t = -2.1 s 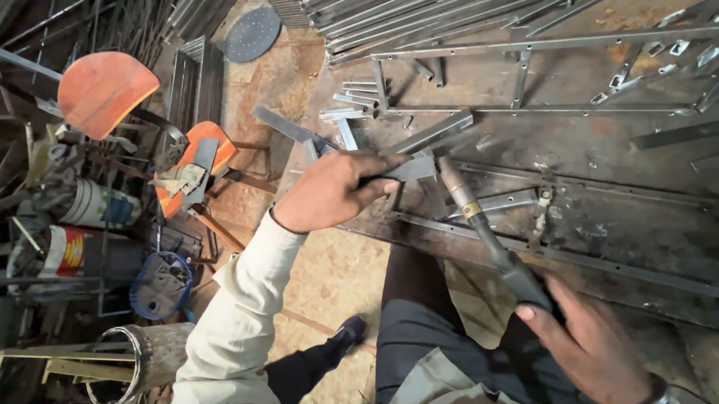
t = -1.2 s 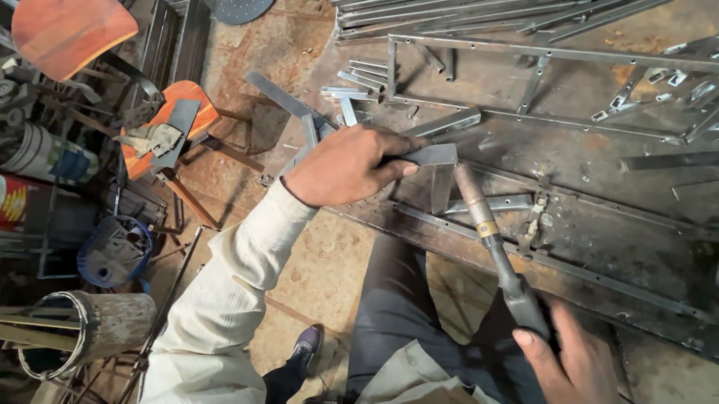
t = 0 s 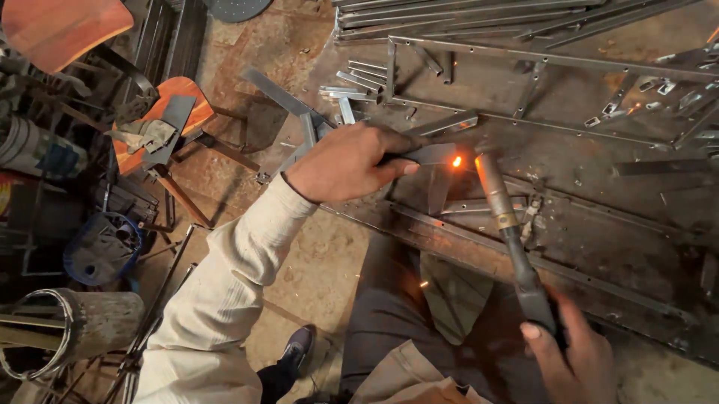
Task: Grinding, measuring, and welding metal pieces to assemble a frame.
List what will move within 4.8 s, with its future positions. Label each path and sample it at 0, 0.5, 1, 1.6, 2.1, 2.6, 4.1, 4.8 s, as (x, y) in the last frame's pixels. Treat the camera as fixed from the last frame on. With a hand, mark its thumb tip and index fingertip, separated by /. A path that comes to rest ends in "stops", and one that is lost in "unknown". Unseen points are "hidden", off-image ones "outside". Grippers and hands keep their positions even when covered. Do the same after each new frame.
MIG welding torch: (520, 260) (504, 266) (484, 270) (482, 269) (535, 265) (594, 278) (538, 337) (539, 339)
L-shaped square steel tube: (456, 208) (456, 208) (456, 208) (456, 208) (459, 207) (503, 170) (491, 197) (493, 197)
flat steel strip: (425, 155) (416, 154) (417, 156) (413, 152) (406, 152) (441, 173) (447, 261) (447, 261)
left hand: (415, 170)/(414, 146) (404, 168)/(412, 141) (395, 169)/(392, 151) (373, 174)/(399, 157) (387, 165)/(359, 157) (427, 189)/(388, 173) (425, 265)/(421, 261) (423, 265)/(422, 262)
right hand: (526, 319)/(544, 289) (515, 325)/(529, 296) (495, 324)/(517, 289) (493, 321)/(517, 291) (541, 320)/(561, 287) (586, 336)/(585, 323) (562, 394)/outside (566, 398)/outside

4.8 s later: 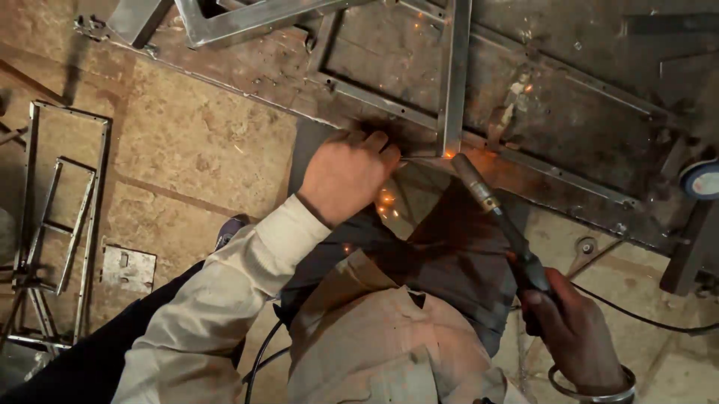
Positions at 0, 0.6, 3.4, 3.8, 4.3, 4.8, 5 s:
MIG welding torch: (512, 236) (510, 239) (685, 337) stops
L-shaped square steel tube: (456, 45) (464, 36) (506, 53) (569, 65) outside (543, 50) (494, 49)
flat steel strip: (413, 158) (415, 158) (312, 87) (400, 122) (522, 222) hidden hidden
left hand: (384, 166)/(381, 161) (385, 167)/(382, 160) (328, 136)/(294, 151) (401, 162)/(390, 167) (512, 240)/(493, 237) (412, 163)/(395, 147) (412, 153)/(381, 89)
right hand: (530, 285)/(528, 295) (526, 286)/(523, 272) (712, 317)/outside (703, 238)/outside (651, 5)/(561, 47) (598, 53)/(578, 18) (538, 32)/(520, 28)

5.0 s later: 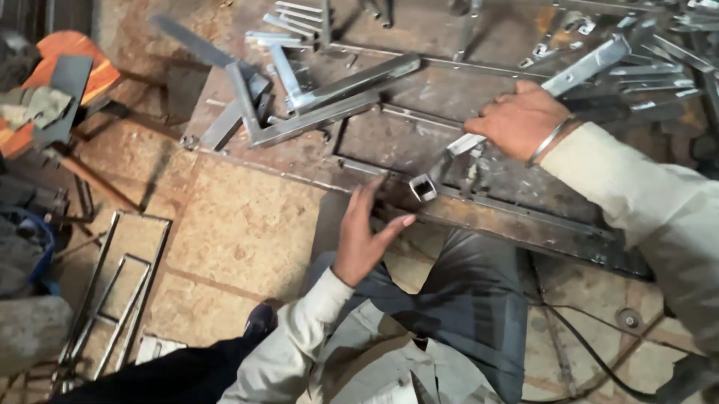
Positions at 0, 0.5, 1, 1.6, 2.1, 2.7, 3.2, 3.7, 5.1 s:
L-shaped square steel tube: (463, 146) (426, 156) (423, 156) (476, 176) (522, 193) (514, 191) (545, 185) (539, 176) (575, 164)
flat steel strip: (595, 105) (595, 105) (595, 105) (595, 105) (595, 105) (595, 105) (595, 105) (595, 105) (491, 133)
left hand: (409, 219)/(381, 177) (396, 183)/(384, 156) (396, 183)/(379, 155) (432, 166)/(425, 133) (549, 172)/(547, 131) (512, 168)/(509, 133) (456, 170)/(448, 144) (549, 74)/(536, 61) (540, 133)/(536, 98)
right hand: (488, 133)/(475, 131) (468, 148)/(453, 146) (445, 175)/(425, 138) (500, 196)/(510, 170) (510, 210)/(534, 198) (510, 212)/(530, 186) (531, 209)/(555, 204) (532, 209)/(563, 193) (620, 136)/(620, 126)

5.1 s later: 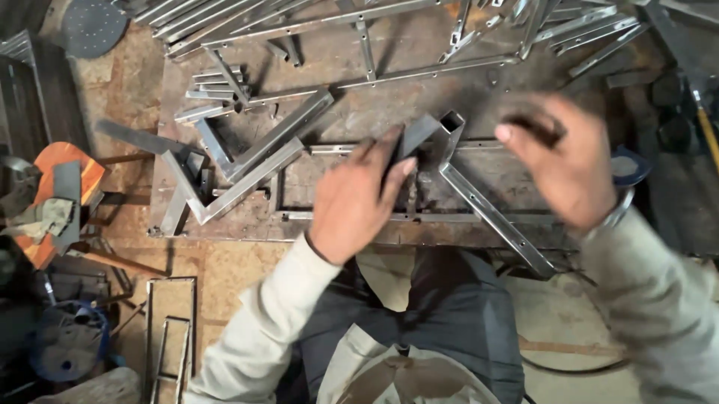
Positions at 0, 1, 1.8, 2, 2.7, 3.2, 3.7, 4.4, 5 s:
L-shaped square steel tube: (458, 182) (461, 174) (454, 169) (458, 168) (457, 160) (456, 163) (460, 171) (459, 169) (470, 171)
left hand: (408, 164)/(395, 125) (424, 160)/(419, 126) (419, 150)/(411, 123) (414, 149)/(408, 126) (417, 144)/(407, 130) (419, 141)/(410, 130) (425, 143)/(411, 122) (432, 143)/(415, 125) (416, 160)/(400, 134)
right hand: (505, 128)/(507, 112) (450, 146)/(433, 119) (434, 144)/(418, 119) (433, 144)/(419, 115) (431, 151)/(421, 118) (432, 140)/(410, 118) (431, 136)/(410, 118) (434, 148)/(413, 118) (426, 158)/(413, 130)

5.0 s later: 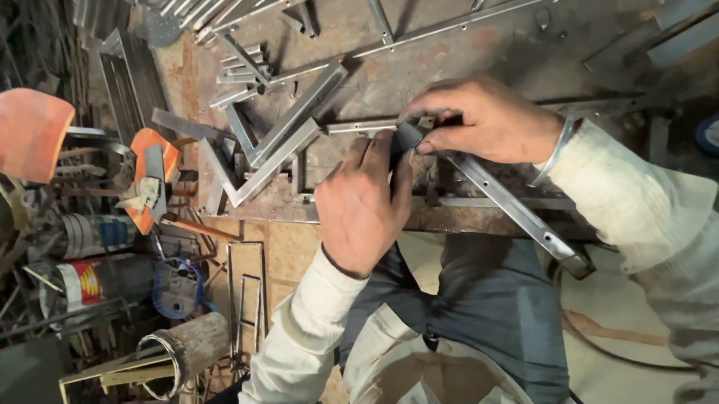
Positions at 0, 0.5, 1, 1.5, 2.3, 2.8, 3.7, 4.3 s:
L-shaped square steel tube: (472, 169) (450, 171) (441, 174) (447, 179) (436, 185) (433, 187) (435, 185) (438, 180)
flat steel strip: (404, 141) (402, 137) (399, 142) (399, 150) (393, 153) (390, 153) (393, 148) (394, 142)
left hand: (406, 161)/(386, 132) (403, 160)/(381, 135) (398, 159)/(376, 131) (402, 163)/(382, 144) (397, 166)/(378, 148) (395, 165)/(377, 148) (393, 170)/(374, 146) (382, 172)/(366, 152)
right hand: (426, 152)/(409, 119) (421, 150)/(403, 119) (418, 151)/(399, 119) (421, 152)/(396, 127) (415, 157)/(413, 139) (414, 154)/(414, 138) (413, 148)/(396, 123) (419, 136)/(403, 111)

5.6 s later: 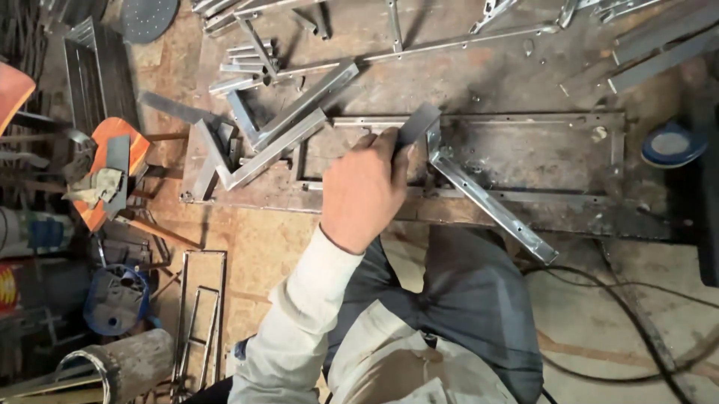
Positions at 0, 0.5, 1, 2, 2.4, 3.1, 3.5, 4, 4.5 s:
MIG welding torch: hidden (600, 206) (542, 188) (540, 193) (531, 201) (532, 197) (590, 201) (637, 201) outside
flat steel strip: (415, 127) (416, 128) (416, 130) (418, 132) (416, 133) (414, 136) (411, 132) (424, 122) (189, 4)
left hand: (404, 154)/(395, 131) (406, 156)/(396, 136) (407, 156)/(395, 139) (408, 164)/(396, 152) (410, 156)/(398, 144) (411, 159)/(398, 137) (400, 153)/(388, 144) (412, 142)/(423, 159) outside/(268, 6)

